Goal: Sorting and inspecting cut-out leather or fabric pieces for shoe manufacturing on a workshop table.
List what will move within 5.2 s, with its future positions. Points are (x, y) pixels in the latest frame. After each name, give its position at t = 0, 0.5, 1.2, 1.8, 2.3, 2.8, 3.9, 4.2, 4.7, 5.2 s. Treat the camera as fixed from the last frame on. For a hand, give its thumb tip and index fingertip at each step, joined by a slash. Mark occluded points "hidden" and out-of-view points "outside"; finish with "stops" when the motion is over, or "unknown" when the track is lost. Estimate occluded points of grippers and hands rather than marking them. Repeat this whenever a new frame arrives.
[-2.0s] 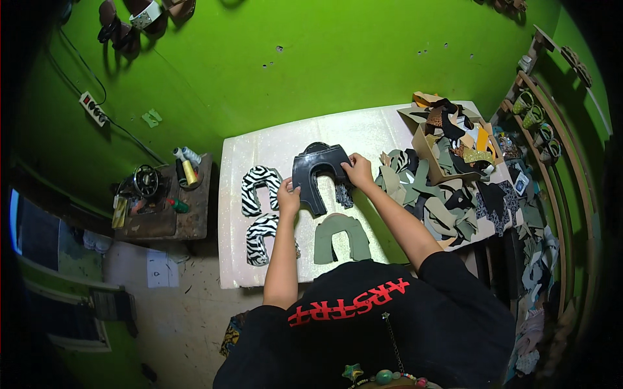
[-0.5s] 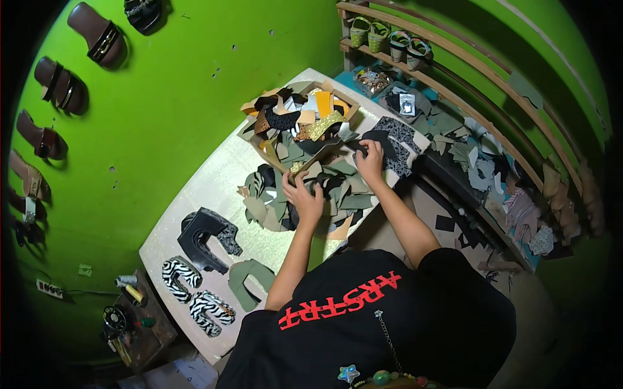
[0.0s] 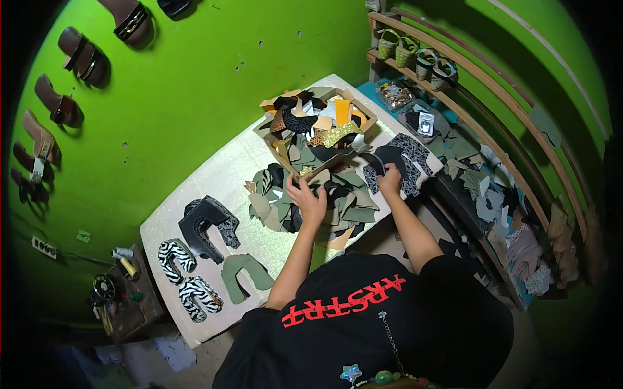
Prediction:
black leather toe cap piece: (375, 163) (318, 163) (198, 217) (192, 218) (200, 214) stops
left hand: (321, 189)/(309, 177) (275, 200)/(267, 192) (196, 235)/(193, 233) (201, 237)/(193, 233) (223, 238)/(205, 221) (225, 238)/(207, 219) (297, 239)/(290, 225) (308, 222)/(299, 207) (322, 210)/(311, 197) (302, 203)/(293, 194)
right hand: (380, 178)/(387, 167) (323, 178)/(327, 173) (217, 215)/(214, 205) (211, 213)/(211, 204) (230, 222)/(228, 213) (258, 242)/(256, 234) (312, 229)/(311, 220) (344, 200)/(349, 187) (346, 160)/(343, 151) (339, 122)/(335, 122)

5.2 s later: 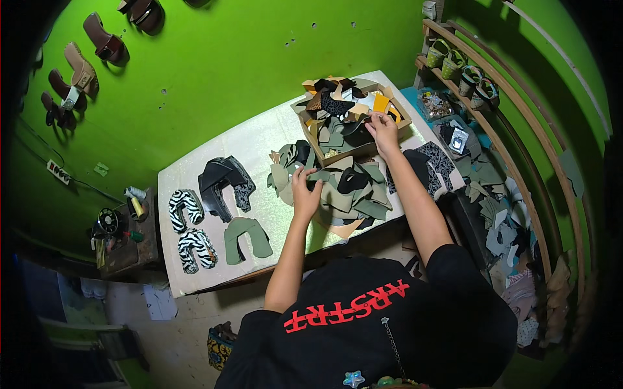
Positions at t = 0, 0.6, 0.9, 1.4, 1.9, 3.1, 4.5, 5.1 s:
glossy black U-shaped leather piece: (357, 131) (300, 162) (298, 153) (271, 165) (226, 177) (215, 178) stops
black leather toe cap piece: (416, 162) (416, 162) (416, 162) (416, 162) (416, 162) (416, 162) (413, 163) (335, 168)
left hand: (319, 182)/(313, 172) (288, 153)/(302, 148) (297, 173)/(303, 168) (254, 189)/(261, 186) (213, 203)/(211, 196) (252, 186)/(235, 174) (378, 170)/(379, 164) (325, 171)/(318, 157)
right hand: (373, 114)/(370, 113) (331, 173)/(327, 168) (326, 181)/(329, 164) (292, 183)/(301, 168) (252, 182)/(255, 177) (287, 173)/(289, 163) (418, 175)/(426, 173) (346, 174)/(349, 170)

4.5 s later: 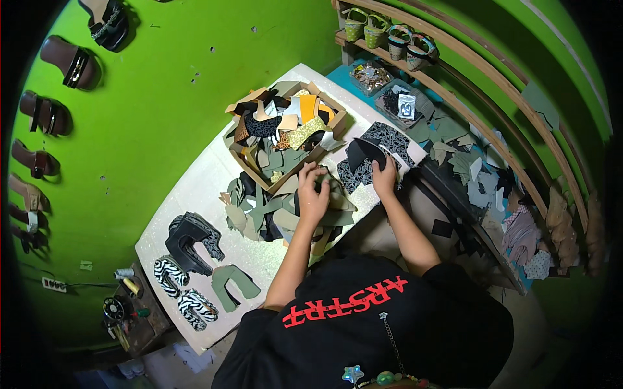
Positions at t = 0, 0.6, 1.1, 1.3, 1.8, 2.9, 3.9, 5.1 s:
black leather toe cap piece: (364, 153) (281, 198) (213, 233) (192, 241) (178, 232) stops
small matte black cut-out piece: (293, 207) (293, 207) (293, 207) (293, 207) (293, 207) (293, 207) (336, 157) (332, 172)
left hand: (326, 181)/(324, 174) (272, 204)/(261, 192) (210, 250)/(208, 248) (197, 258)/(192, 254) (181, 249)/(177, 245) (210, 240)/(200, 229) (305, 214)/(301, 201) (254, 225)/(255, 220)
right hand: (373, 163)/(381, 157) (295, 198)/(296, 191) (228, 230)/(230, 223) (204, 233)/(205, 228) (192, 225)/(194, 218) (267, 207)/(272, 194) (340, 167)/(339, 157) (271, 221)/(271, 205)

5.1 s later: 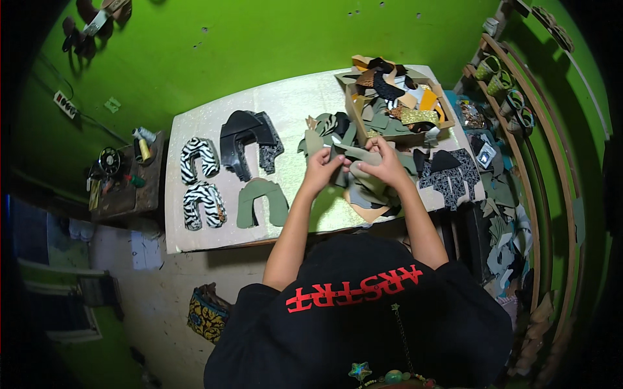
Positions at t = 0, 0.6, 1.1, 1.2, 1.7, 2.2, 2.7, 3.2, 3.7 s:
olive green U-shaped piece: (356, 156) (258, 190) (260, 190) (259, 190) (260, 188) (260, 187) (258, 188) (250, 208) (250, 208)
left hand: (343, 157)/(344, 154) (245, 193)/(253, 196) (250, 209)/(250, 206) (251, 208)/(248, 203) (253, 208)/(253, 195) (254, 214)/(252, 195) (253, 214)/(250, 195) unknown
right hand: (361, 164)/(369, 150) (280, 191)/(279, 183) (284, 191)/(289, 195) (286, 193)/(289, 193) (285, 194)/(281, 187) (285, 202)/(284, 185) (284, 203)/(282, 186) (284, 206)/(279, 190) (321, 188)/(323, 173)

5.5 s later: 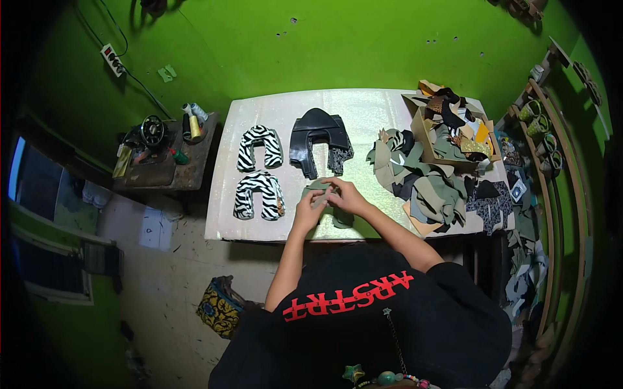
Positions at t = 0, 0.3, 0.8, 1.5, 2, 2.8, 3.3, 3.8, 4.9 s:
olive green toe cap piece: (322, 196) (319, 193) (322, 193) (320, 189) (319, 186) (320, 186) (320, 188) (320, 188) (332, 186)
left hand: (325, 202)/(321, 192) (315, 199)/(313, 193) (315, 200)/(314, 192) (309, 196)/(306, 197) (306, 190)/(301, 190) (319, 193)/(318, 189) (312, 196)/(309, 194) (310, 196)/(308, 194) (323, 186)/(323, 184)
right hand: (331, 196)/(324, 183) (322, 195)/(320, 183) (333, 198)/(335, 192) (334, 191)/(337, 187) (332, 189)/(337, 188) (331, 191)/(333, 182) (332, 193)/(337, 189) (333, 191)/(337, 189) (350, 198)/(353, 189)

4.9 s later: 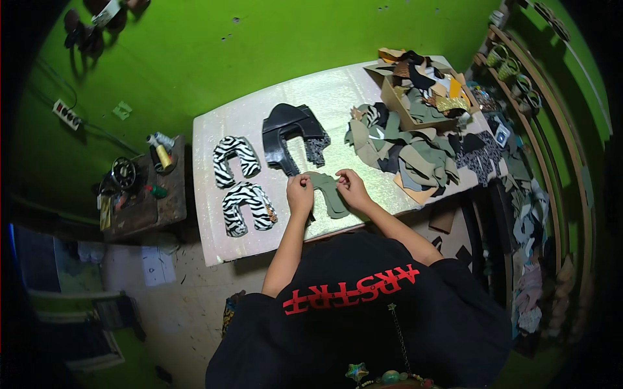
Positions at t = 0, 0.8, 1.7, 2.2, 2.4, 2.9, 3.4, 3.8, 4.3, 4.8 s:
olive green U-shaped piece: hidden (423, 157) (417, 149) (366, 175) (342, 165) (317, 181) (312, 183) (313, 182) (322, 182) (322, 182)
left hand: (308, 181)/(307, 179) (394, 173)/(394, 166) (404, 169)/(401, 145) (353, 161)/(360, 156) (342, 168)/(341, 158) (306, 185)/(305, 173) (298, 201)/(288, 187) (306, 201)/(289, 183) (319, 186)/(305, 168) (362, 154)/(362, 136)
right hand: (338, 186)/(338, 176) (428, 172)/(443, 156) (435, 141)/(419, 149) (366, 173)/(365, 183) (353, 178)/(356, 176) (334, 175)/(335, 172) (329, 187)/(332, 177) (328, 193)/(338, 178) (345, 187)/(351, 174) (379, 183)/(380, 177)

